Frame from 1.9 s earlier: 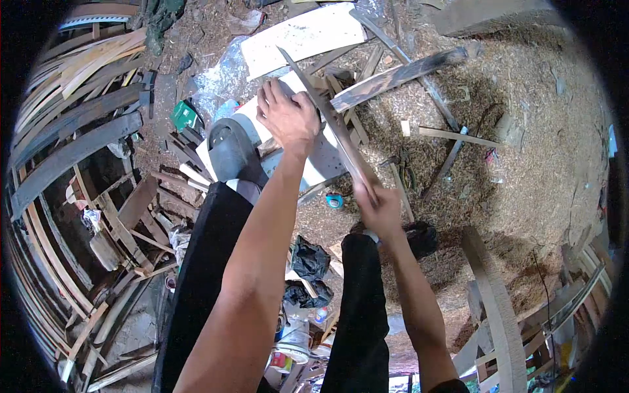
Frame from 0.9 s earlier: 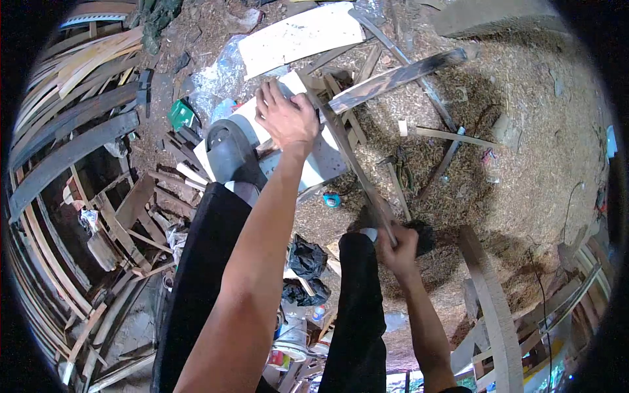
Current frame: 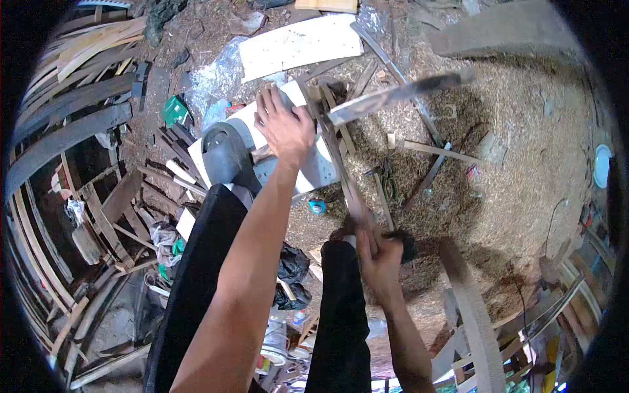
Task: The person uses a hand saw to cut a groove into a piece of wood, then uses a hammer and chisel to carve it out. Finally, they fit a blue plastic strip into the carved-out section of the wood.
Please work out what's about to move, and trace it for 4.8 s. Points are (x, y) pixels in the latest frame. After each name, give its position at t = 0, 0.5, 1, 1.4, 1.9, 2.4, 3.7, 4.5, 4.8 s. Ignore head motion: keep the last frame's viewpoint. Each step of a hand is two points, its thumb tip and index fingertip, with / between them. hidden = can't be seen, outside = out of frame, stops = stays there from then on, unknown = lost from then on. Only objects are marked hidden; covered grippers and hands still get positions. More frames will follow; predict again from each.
hand saw with wooden handle: (346, 182) (335, 155) (354, 194) (370, 196) (351, 158) (353, 163) (351, 147) (364, 185) (339, 124)
long dark wooden piece: (371, 103) (364, 106) (372, 102) (376, 103) (371, 103) (378, 102) (381, 101) (380, 101) (386, 99)
left hand: (297, 109)/(271, 88) (296, 107)/(271, 86) (296, 114)/(294, 112) (310, 101)/(307, 114) (302, 96)/(282, 83) (304, 98)/(279, 82) stops
right hand: (358, 232)/(360, 241) (344, 201)/(348, 227) (370, 257)/(374, 272) (384, 258)/(388, 273) (358, 199)/(363, 219) (365, 221)/(368, 235) (359, 195)/(361, 207) (375, 245)/(374, 237) (348, 171)/(352, 185)

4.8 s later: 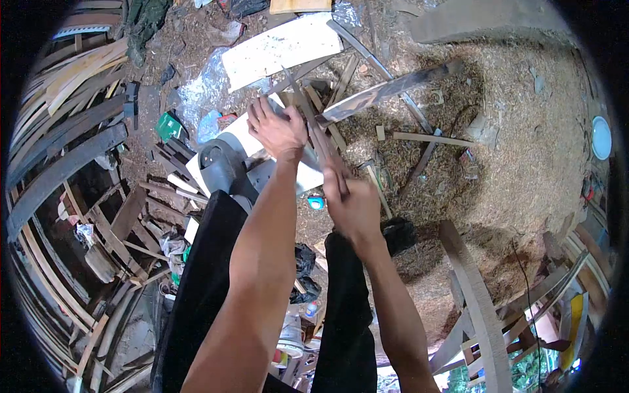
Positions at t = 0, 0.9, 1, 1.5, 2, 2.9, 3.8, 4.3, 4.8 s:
hand saw with wooden handle: (316, 136) (317, 135) (311, 118) (313, 127) (326, 156) (345, 189) (320, 141) (321, 139) (332, 163)
right hand: (328, 180)/(335, 190) (329, 176)/(334, 190) (316, 152)/(323, 170) (322, 170)/(331, 186) (338, 204)/(342, 201) (359, 247)/(360, 244) (334, 173)/(340, 178) (331, 165)/(342, 186) (343, 201)/(347, 219)

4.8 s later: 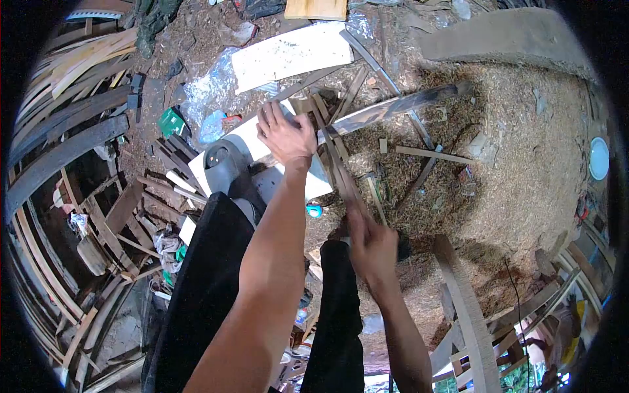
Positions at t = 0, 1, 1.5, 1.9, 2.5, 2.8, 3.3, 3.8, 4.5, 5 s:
hand saw with wooden handle: (342, 175) (355, 200) (357, 205) (339, 164) (346, 187) (329, 139) (327, 139) (342, 172) (319, 113) (325, 138)
right hand: (351, 214)/(353, 231) (368, 247)/(367, 240) (372, 268)/(372, 259) (349, 201)/(350, 220) (364, 231)/(363, 222) (338, 172)/(346, 178) (339, 170)/(348, 186) (356, 217)/(357, 207) (322, 136)/(334, 165) (334, 179)/(345, 187)

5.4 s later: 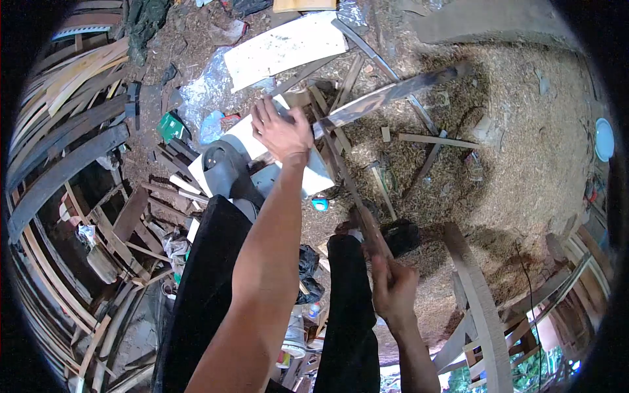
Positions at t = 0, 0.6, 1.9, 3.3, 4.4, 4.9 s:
hand saw with wooden handle: (356, 196) (358, 201) (337, 163) (336, 166) (326, 137) (317, 119)
right hand: (370, 244)/(370, 233) (374, 250)/(370, 246) (347, 201)/(354, 211) (344, 205)/(351, 209) (334, 174)/(346, 194) (329, 150)/(341, 173)

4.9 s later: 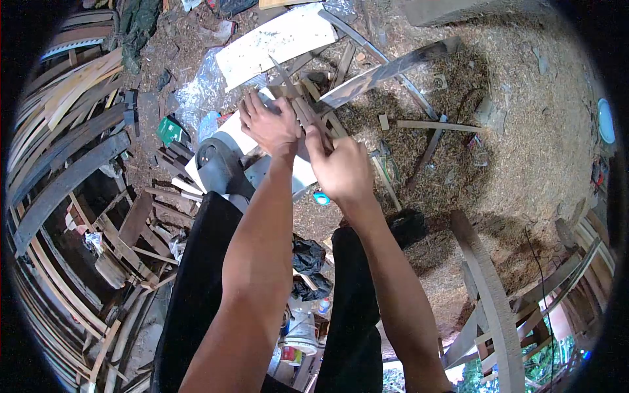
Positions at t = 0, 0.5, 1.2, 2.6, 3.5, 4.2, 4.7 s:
hand saw with wooden handle: (300, 106) (322, 145) (297, 103) (330, 163) (307, 121) (294, 94) (322, 142)
right hand: (314, 137)/(331, 161) (334, 181)/(340, 187) (306, 137)/(325, 150) (343, 209)/(348, 213) (318, 158)/(331, 172) (296, 116)/(318, 143) (338, 180)/(346, 181)

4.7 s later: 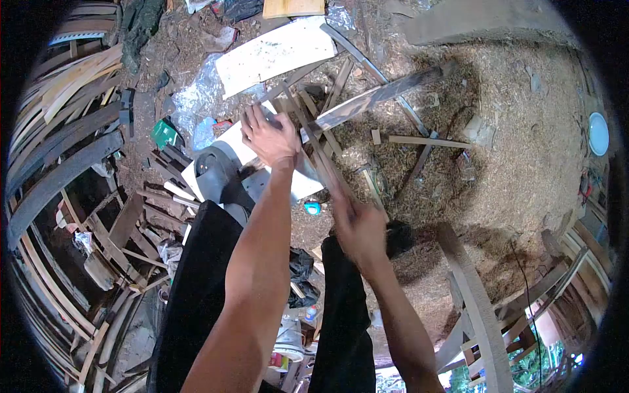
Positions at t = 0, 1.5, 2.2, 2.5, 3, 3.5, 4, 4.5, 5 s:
hand saw with wooden handle: (322, 160) (309, 139) (326, 171) (319, 156) (340, 198) (345, 205) (324, 162) (298, 115) (305, 130)
right hand: (336, 196)/(343, 196) (312, 182)/(322, 189) (340, 214)/(340, 216) (328, 193)/(336, 194) (357, 254)/(362, 254) (362, 258)/(363, 252) (333, 204)/(341, 210) (305, 148)/(316, 160) (309, 162)/(322, 175)

